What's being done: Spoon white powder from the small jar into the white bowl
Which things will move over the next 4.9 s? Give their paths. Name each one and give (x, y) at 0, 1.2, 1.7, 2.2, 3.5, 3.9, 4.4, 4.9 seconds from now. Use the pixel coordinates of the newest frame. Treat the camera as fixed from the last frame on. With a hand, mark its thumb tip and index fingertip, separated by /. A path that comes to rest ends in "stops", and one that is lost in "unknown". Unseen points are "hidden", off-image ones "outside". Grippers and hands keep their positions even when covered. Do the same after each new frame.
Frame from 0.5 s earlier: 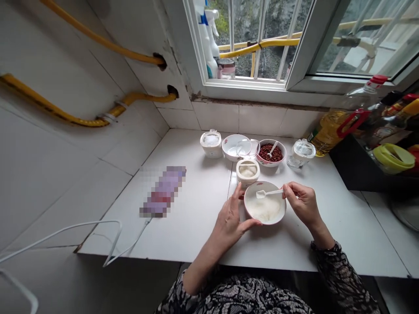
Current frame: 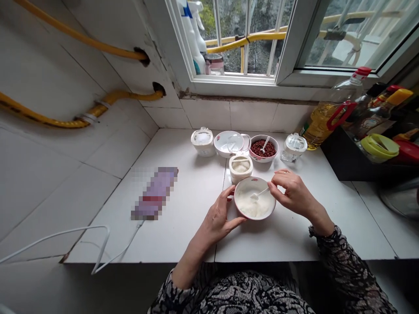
small white plastic spoon: (261, 193) (259, 188) (261, 188) (266, 188) (267, 170) (264, 188) (265, 184) (271, 176)
white bowl of white powder: (255, 199) (256, 199) (265, 199) (269, 200) (270, 201) (269, 201) stops
left hand: (245, 216)/(235, 188) (242, 214)/(239, 200) (251, 212)/(249, 196) (248, 211)/(249, 202) (248, 212)/(254, 200) (254, 211)/(252, 199) (254, 207)/(253, 195) (251, 210)/(253, 198)
right hand: (267, 184)/(276, 196) (271, 177)/(273, 192) (270, 178)/(271, 190) (275, 176)/(278, 190) (280, 166)/(276, 177) (270, 178)/(271, 187) (273, 173)/(274, 186) (281, 165)/(279, 179)

